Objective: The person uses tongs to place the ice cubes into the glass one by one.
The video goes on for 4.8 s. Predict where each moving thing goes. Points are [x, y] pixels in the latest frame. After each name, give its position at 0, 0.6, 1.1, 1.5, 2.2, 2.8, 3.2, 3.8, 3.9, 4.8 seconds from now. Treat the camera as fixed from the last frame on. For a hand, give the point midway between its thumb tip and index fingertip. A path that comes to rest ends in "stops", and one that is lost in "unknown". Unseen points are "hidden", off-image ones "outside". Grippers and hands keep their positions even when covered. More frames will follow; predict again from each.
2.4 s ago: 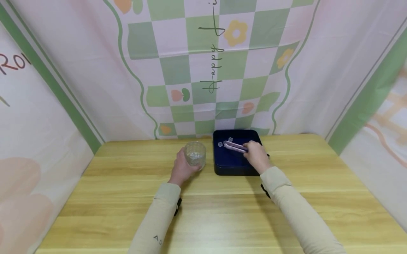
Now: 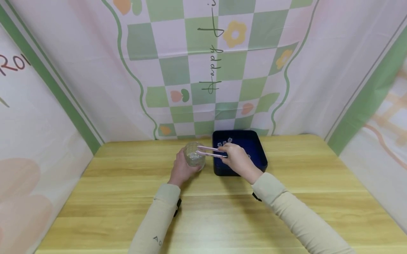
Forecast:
pink tongs: [212, 152] [217, 143] [230, 136] [238, 139] [239, 142] [237, 143] [238, 144] [240, 142] [240, 142] [239, 138]
right hand: [227, 154] [232, 146] [245, 139] [253, 142] [255, 146] [253, 146] [252, 149] [255, 145] [255, 145] [254, 142]

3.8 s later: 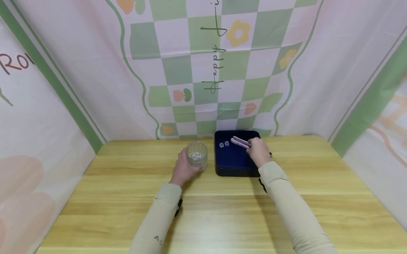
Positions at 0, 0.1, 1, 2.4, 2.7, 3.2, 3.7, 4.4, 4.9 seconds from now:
pink tongs: [242, 143] [242, 142] [241, 138] [210, 151] [210, 151] [223, 139] [235, 139] [236, 144] [234, 146]
clear ice cube: [233, 140] [234, 139] [229, 134] [196, 149] [197, 154] hidden hidden hidden hidden
right hand: [257, 146] [258, 145] [257, 142] [224, 154] [225, 154] [236, 141] [249, 143] [251, 148] [249, 151]

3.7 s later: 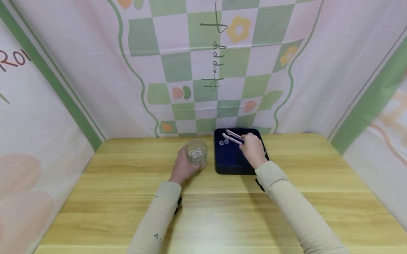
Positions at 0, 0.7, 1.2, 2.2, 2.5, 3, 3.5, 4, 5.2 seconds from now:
pink tongs: [235, 138] [236, 142] [234, 144] [239, 142] [240, 139] [238, 134] [223, 138] [213, 149] [209, 149]
clear ice cube: [226, 142] [226, 142] [226, 141] [229, 139] [229, 135] [226, 129] [209, 134] [199, 145] [196, 151]
right hand: [249, 141] [251, 146] [249, 149] [254, 146] [255, 143] [254, 138] [238, 141] [228, 151] [224, 152]

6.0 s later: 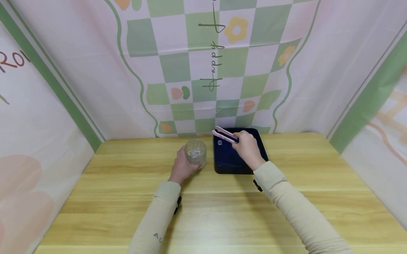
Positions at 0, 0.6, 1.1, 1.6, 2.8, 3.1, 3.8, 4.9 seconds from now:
pink tongs: [226, 135] [232, 140] [229, 144] [228, 144] [229, 144] [231, 140] [232, 134] [207, 149]
clear ice cube: [219, 143] [219, 143] [219, 143] [219, 142] [220, 141] [222, 137] [219, 129] [194, 147]
right hand: [241, 139] [247, 144] [244, 147] [242, 148] [244, 147] [247, 144] [248, 138] [223, 152]

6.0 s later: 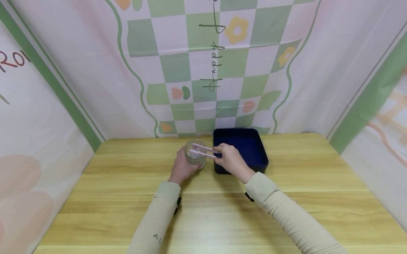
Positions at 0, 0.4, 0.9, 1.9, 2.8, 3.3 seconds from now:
pink tongs: [206, 152] [205, 150] [212, 143] [246, 126] [281, 142] [280, 151]
left hand: [202, 156] [202, 156] [202, 156] [195, 160] [180, 155] [175, 154]
right hand: [221, 155] [221, 154] [226, 147] [261, 132] [294, 151] [292, 160]

